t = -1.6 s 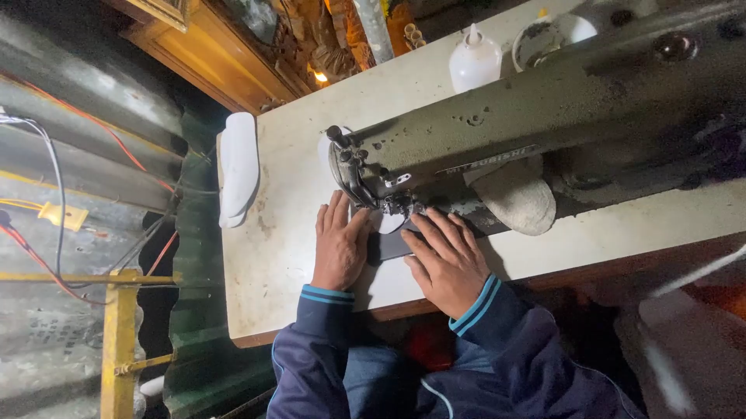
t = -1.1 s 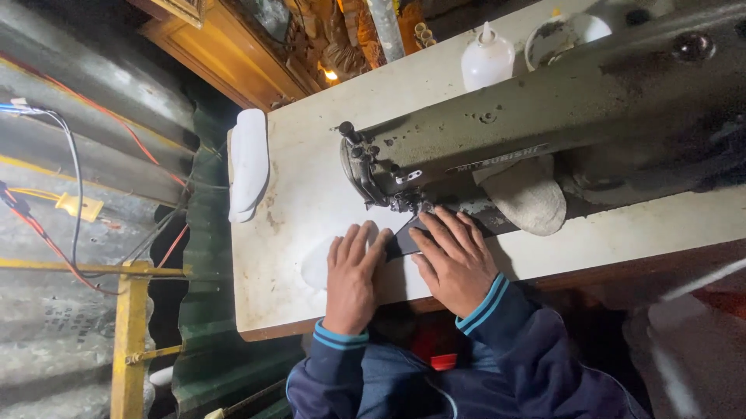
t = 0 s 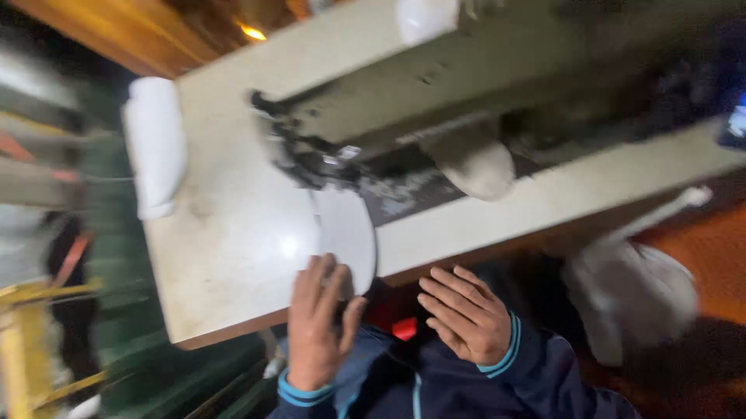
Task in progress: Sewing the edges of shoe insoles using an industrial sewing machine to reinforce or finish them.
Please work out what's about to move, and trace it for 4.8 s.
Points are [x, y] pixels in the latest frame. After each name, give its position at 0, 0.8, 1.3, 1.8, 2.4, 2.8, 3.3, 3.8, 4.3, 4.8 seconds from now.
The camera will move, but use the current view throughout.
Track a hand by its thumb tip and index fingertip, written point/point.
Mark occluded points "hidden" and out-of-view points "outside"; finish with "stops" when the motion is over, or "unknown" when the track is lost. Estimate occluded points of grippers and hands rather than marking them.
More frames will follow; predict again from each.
white fabric insole: [346, 227] [318, 221] [251, 234] [266, 200] [310, 188] [312, 184] [259, 185] [205, 163] stops
white fabric insole: [629, 297] [624, 291] [607, 279] [588, 288] [532, 316] [421, 324] [377, 344] [335, 309] [320, 288] [306, 267]
left hand: [360, 300]/[344, 268] [355, 281]/[343, 256] [345, 274]/[330, 251] [347, 259]/[332, 235] [337, 248]/[331, 221] [337, 246]/[328, 218] [336, 243]/[321, 212] [324, 255]/[333, 229] [324, 246]/[331, 224] [324, 242]/[329, 215]
right hand: [431, 321]/[419, 294] [600, 282]/[615, 266] [589, 279]/[635, 258] unknown

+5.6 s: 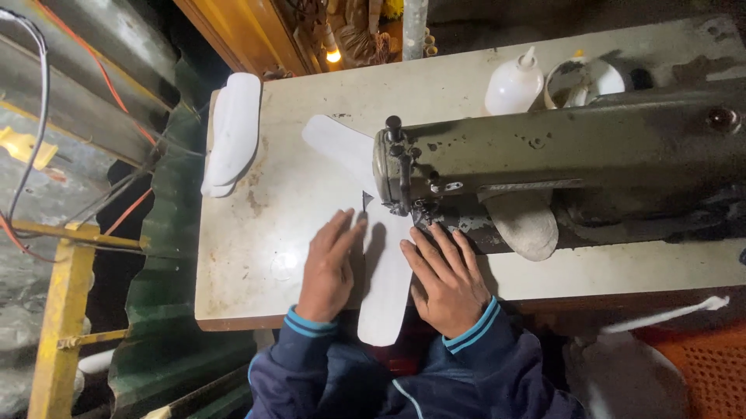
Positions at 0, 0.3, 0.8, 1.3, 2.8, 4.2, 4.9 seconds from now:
white fabric insole: [352, 157] [352, 144] [349, 150] [312, 142] [234, 155] stops
white fabric insole: [386, 270] [388, 260] [394, 246] [397, 241] [401, 234] [398, 200] [385, 182]
left hand: [342, 245]/[366, 223] [361, 192]/[373, 172] [337, 189]/[322, 171] [300, 179]/[284, 150] [403, 280]/[397, 251] [383, 249]/[385, 219] [375, 238]/[383, 209]
right hand: [415, 277]/[402, 244] [414, 279]/[395, 251] [436, 280]/[396, 256] [433, 293]/[396, 259] [417, 270]/[420, 247] [412, 279]/[421, 248] [402, 277]/[413, 240]

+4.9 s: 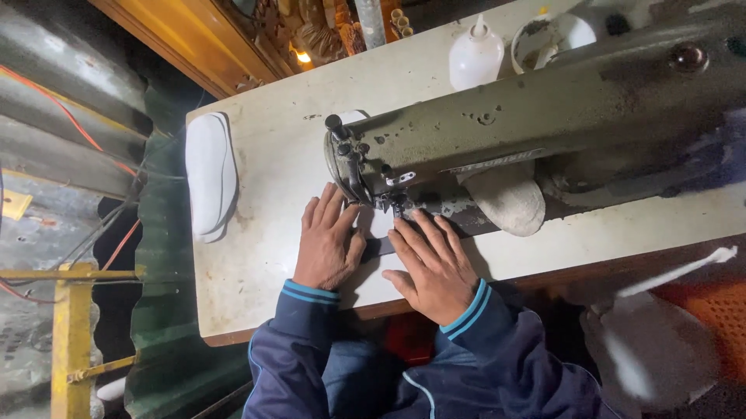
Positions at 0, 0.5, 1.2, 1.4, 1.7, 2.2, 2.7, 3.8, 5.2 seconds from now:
white fabric insole: [356, 178] [351, 169] [329, 177] [321, 196] [321, 222] [347, 256] [376, 265] [375, 247] [373, 224]
left hand: [357, 235]/[362, 205] [356, 224]/[363, 198] [365, 224]/[359, 209] [367, 234]/[358, 209] [368, 243]/[359, 215] [373, 264]/[370, 237] [384, 314]/[386, 279] [387, 320]/[374, 286] [384, 291]/[367, 255]
right hand: [382, 273]/[390, 233] [377, 266]/[387, 225] [376, 270]/[385, 225] [377, 270]/[385, 226] [378, 270]/[386, 228] [382, 267]/[387, 231] [394, 258]/[391, 233] [402, 257]/[391, 238] [405, 259]/[401, 237]

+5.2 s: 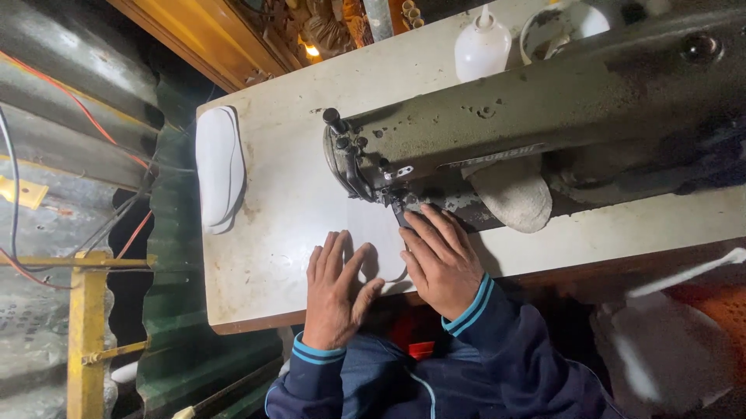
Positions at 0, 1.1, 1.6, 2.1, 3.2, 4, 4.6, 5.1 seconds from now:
white fabric insole: [372, 216] [372, 203] [372, 196] [368, 183] [356, 162] [320, 194] [313, 215] [327, 243]
left hand: [382, 283]/[367, 247] [377, 263]/[363, 224] [374, 250]/[361, 217] [369, 240]/[359, 206] [364, 214]/[361, 201] [365, 237]/[360, 209] [364, 244]/[349, 214] [366, 263]/[357, 233]
right hand: [402, 252]/[400, 230] [407, 255]/[408, 229] [404, 256]/[403, 232] [398, 259]/[396, 232] [379, 265]/[386, 223] [377, 266]/[385, 223] [372, 265]/[379, 223] [371, 267]/[378, 225]

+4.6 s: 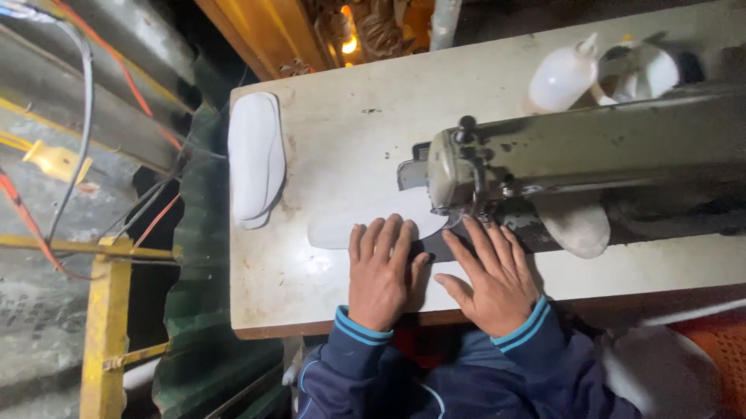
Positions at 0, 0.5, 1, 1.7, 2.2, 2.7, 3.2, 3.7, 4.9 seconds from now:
white fabric insole: [375, 220] [391, 251] [418, 258] [424, 253] [427, 246] [426, 238] [428, 225] [429, 214] [419, 186]
left hand: [429, 256]/[414, 223] [429, 276]/[423, 243] [431, 313]/[416, 284] [401, 295]/[409, 266] [423, 291]/[420, 265] [432, 287]/[425, 252] [440, 270]/[428, 234] [438, 262]/[426, 226] [418, 229]/[420, 201]
right hand: [438, 279]/[448, 236] [439, 280]/[449, 237] [445, 283]/[455, 235] [445, 279]/[454, 234] [451, 275]/[455, 234] [456, 271]/[455, 238] [463, 269]/[456, 240] stops

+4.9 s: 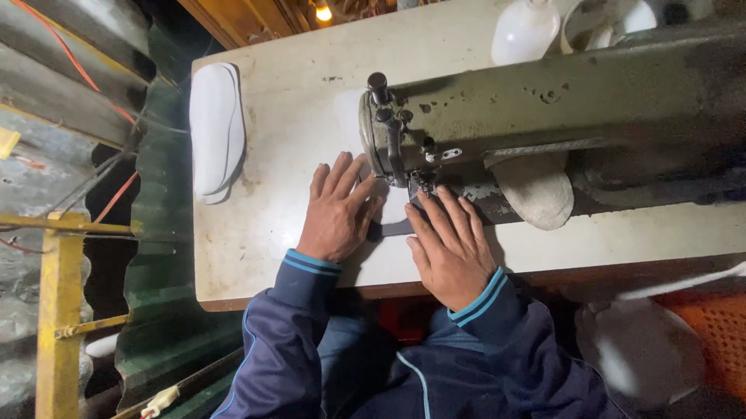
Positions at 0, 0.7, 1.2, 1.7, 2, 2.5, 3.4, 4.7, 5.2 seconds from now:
white fabric insole: [372, 161] [358, 148] [338, 206] [356, 217] [373, 228] [378, 214] [383, 193] [381, 176] [386, 165]
left hand: [377, 205]/[379, 177] [369, 196]/[378, 171] [362, 222]/[371, 197] [361, 249]/[366, 222] [359, 262]/[366, 236] [370, 259]/[364, 231] [371, 238]/[368, 207] [371, 210]/[378, 187] [373, 210]/[378, 186]

